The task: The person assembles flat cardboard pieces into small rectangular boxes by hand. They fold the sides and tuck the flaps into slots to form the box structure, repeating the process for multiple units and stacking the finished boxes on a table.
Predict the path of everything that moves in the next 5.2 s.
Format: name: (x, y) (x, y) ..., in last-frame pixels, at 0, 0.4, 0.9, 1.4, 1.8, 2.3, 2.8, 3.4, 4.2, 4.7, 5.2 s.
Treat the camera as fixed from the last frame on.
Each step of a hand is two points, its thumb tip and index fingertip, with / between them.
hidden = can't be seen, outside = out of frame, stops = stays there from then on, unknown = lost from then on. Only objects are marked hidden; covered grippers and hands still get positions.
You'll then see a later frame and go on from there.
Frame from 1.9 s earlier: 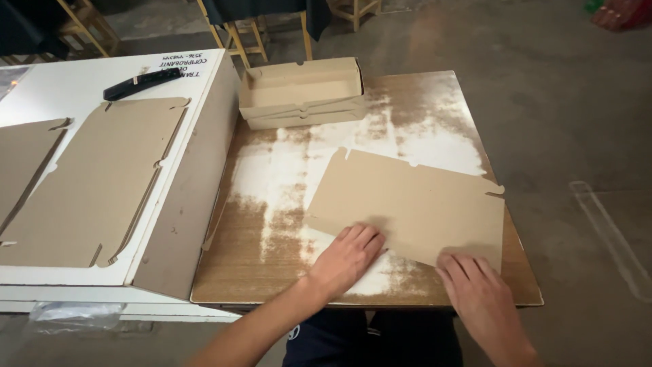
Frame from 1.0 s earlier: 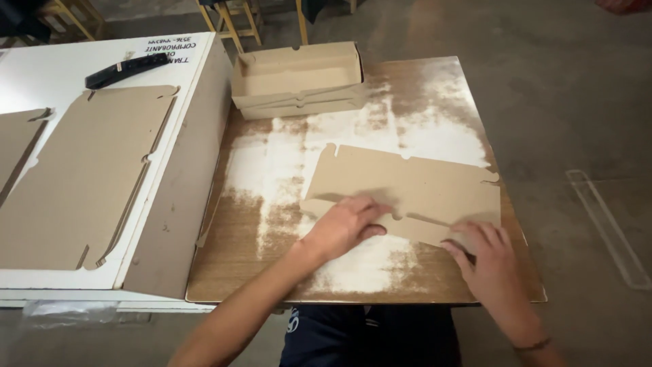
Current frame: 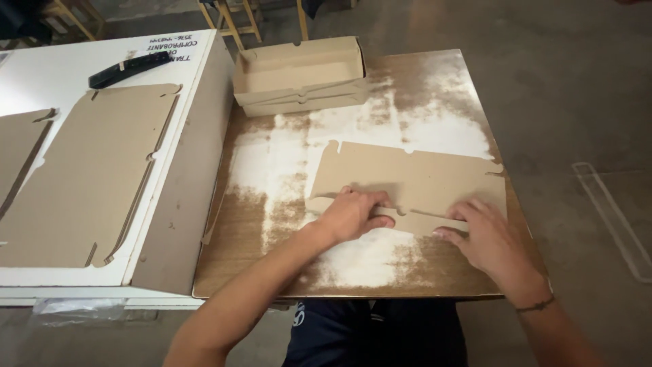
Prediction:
brown cardboard box blank: (410, 191) (412, 201) (410, 192) (392, 193) (401, 193) (384, 180) (389, 189) (367, 194) (361, 187) (359, 180) (361, 198)
left hand: (394, 225)/(387, 209) (405, 254)/(413, 225) (339, 218)/(324, 201) (331, 229)/(329, 200) (320, 221)/(332, 204) (336, 244)/(336, 221) (350, 262)/(349, 246) (351, 305)/(348, 267) (360, 305)/(370, 266) (364, 299)/(372, 259) (356, 297)/(362, 270)
right hand: (438, 232)/(451, 218) (427, 260)/(423, 234) (445, 258)/(457, 234) (431, 254)/(439, 220) (322, 254)/(327, 221) (346, 267)/(347, 234) (376, 274)/(371, 261) (366, 291)/(371, 265) (381, 286)/(369, 257) (380, 291)/(379, 260) (389, 298)/(397, 265)

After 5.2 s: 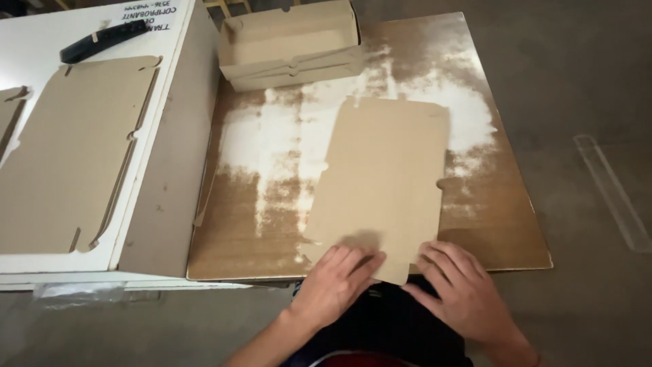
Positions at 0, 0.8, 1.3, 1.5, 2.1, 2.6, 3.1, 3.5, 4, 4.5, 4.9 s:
brown cardboard box blank: (382, 181) (390, 185) (376, 183) (369, 183) (369, 191) (372, 177) (387, 166) (395, 160) (392, 159) (410, 156) (367, 206)
left hand: (376, 284)/(382, 256) (378, 280)/(388, 260) (385, 281)/(393, 260) (388, 281)/(391, 260) (421, 201)/(409, 147) (395, 275)/(404, 232) (382, 255)/(398, 234) (385, 254)/(396, 237) (362, 223)/(349, 198) (370, 212)/(373, 186) (393, 282)/(386, 236)
right hand: (411, 286)/(420, 252) (425, 264)/(440, 229) (421, 250)/(438, 234) (418, 253)/(436, 236) (395, 283)/(398, 263) (397, 292)/(401, 261) (421, 254)/(418, 230) (420, 250)/(419, 238) (413, 262)/(411, 231) (372, 259)/(383, 222) (412, 288)/(432, 252)

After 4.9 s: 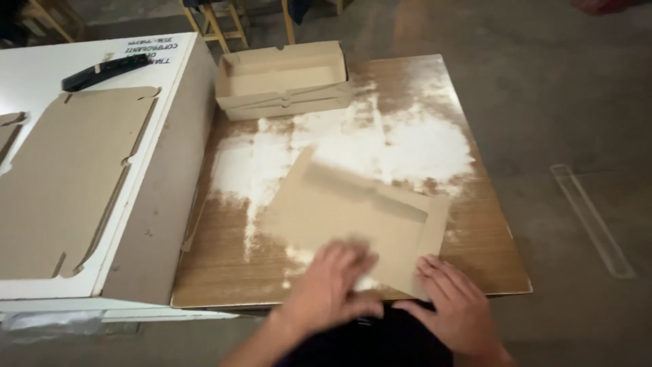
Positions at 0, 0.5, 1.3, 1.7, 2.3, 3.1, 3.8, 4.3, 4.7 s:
brown cardboard box blank: (354, 224) (361, 235) (367, 224) (394, 219) (413, 217) (373, 209) (383, 189) (324, 210) (323, 214)
left hand: (379, 299)/(373, 254) (366, 291)/(371, 267) (305, 276)/(299, 249) (326, 243)/(321, 235) (350, 243)/(349, 218) (347, 289)/(354, 273) (336, 240)/(335, 230) (373, 261)/(363, 241) (372, 269)/(375, 253)
right hand: (398, 306)/(417, 269) (440, 291)/(439, 272) (429, 303)/(435, 261) (461, 285)/(474, 248) (398, 273)/(411, 237) (407, 289)/(402, 270) (396, 255)/(398, 243) (393, 270)/(398, 264) (392, 258)/(393, 237)

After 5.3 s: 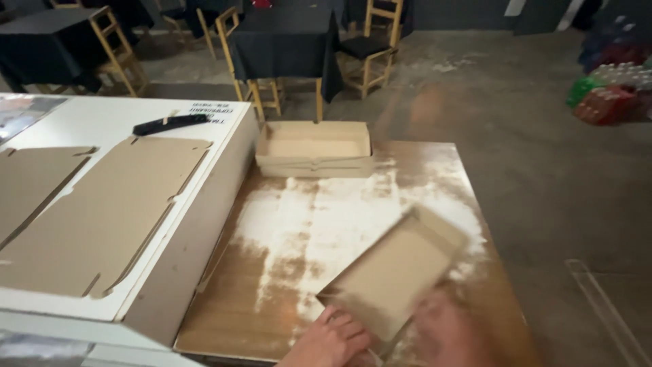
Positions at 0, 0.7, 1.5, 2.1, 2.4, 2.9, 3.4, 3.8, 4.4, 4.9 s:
brown cardboard box blank: (395, 275) (372, 259) (356, 258) (364, 247) (371, 247) (406, 251) (400, 253) (405, 250) (437, 269) (437, 255)
left hand: (359, 354)/(363, 343) (376, 326)/(372, 324) (358, 339)/(357, 327) (368, 334)/(375, 324) (376, 341)/(385, 322) (421, 332)/(419, 318) (433, 310)/(436, 304) (436, 311)/(442, 307) (388, 342)/(403, 335) (423, 326)/(418, 321)
right hand: (433, 306)/(438, 293) (402, 338)/(398, 317) (391, 339)/(388, 314) (392, 334)/(393, 319) (423, 323)/(414, 314) (430, 351)/(446, 324) (453, 329)/(458, 304) (451, 324)/(457, 301) (477, 320)/(476, 305) (438, 344)/(441, 328)

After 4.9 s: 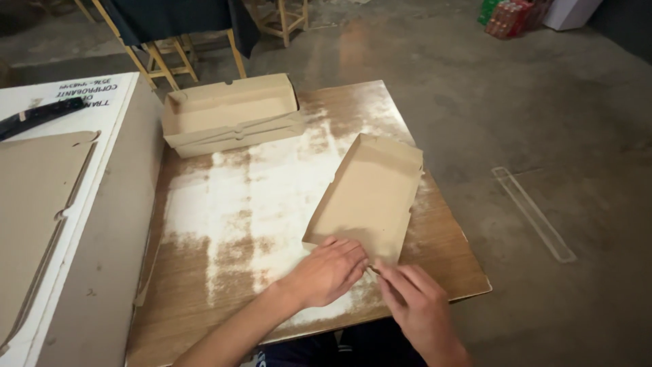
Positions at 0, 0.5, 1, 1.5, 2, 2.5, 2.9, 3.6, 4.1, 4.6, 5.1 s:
brown cardboard box blank: (368, 199) (352, 226) (218, 89) (224, 96) (231, 94) (198, 99) stops
brown cardboard box blank: (25, 229) (25, 229) (25, 229) (25, 229) (25, 229) (25, 229) outside (280, 239) (318, 230) (327, 217) (327, 213)
left hand: (365, 268)/(361, 264) (291, 290)/(284, 278) (160, 127)/(155, 125) (163, 124)/(158, 106) (175, 122)/(168, 113) (52, 163)/(4, 165) (39, 166)/(20, 172) (293, 286)/(298, 275) (331, 270)/(319, 254) (266, 288)/(258, 268) (299, 275)/(279, 241)
right hand: (380, 281)/(380, 266) (417, 258)/(421, 230) (285, 103)/(290, 88) (276, 112)/(278, 85) (278, 114)/(283, 81) (340, 176)/(340, 155) (353, 214)/(346, 191) (364, 277)/(344, 251) (369, 265)/(377, 236) (366, 286)/(376, 251) (366, 286)/(373, 249)

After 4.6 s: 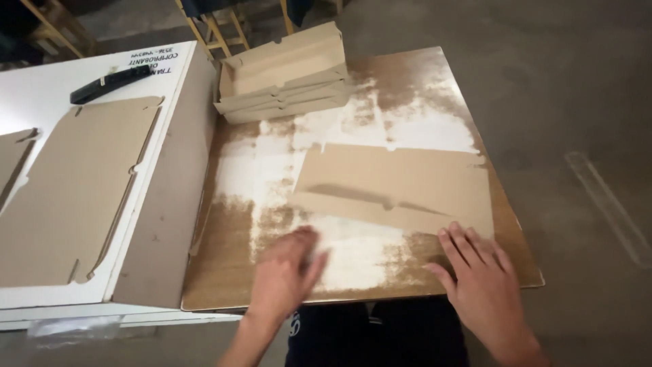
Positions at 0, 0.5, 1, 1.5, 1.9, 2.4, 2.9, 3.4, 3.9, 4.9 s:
brown cardboard box blank: (393, 192) (390, 189) (388, 184) (396, 183) (354, 205) (353, 184) (347, 192) (361, 192) (325, 243) (340, 216)
left hand: (328, 254)/(322, 234) (361, 245)/(342, 211) (320, 212)/(316, 200) (325, 202)/(329, 190) (364, 315)/(364, 266) (343, 269)/(347, 250) (322, 247)/(314, 230) (323, 233)/(330, 214) (348, 302)/(349, 280) (286, 239)/(276, 222)
right hand: (430, 266)/(445, 232) (429, 267)/(441, 230) (436, 248)/(447, 215) (312, 249)/(325, 213) (383, 306)/(394, 266) (378, 268)/(377, 257) (364, 295)/(369, 259) (310, 285)/(323, 242) (403, 293)/(405, 270) (403, 286)/(402, 256)

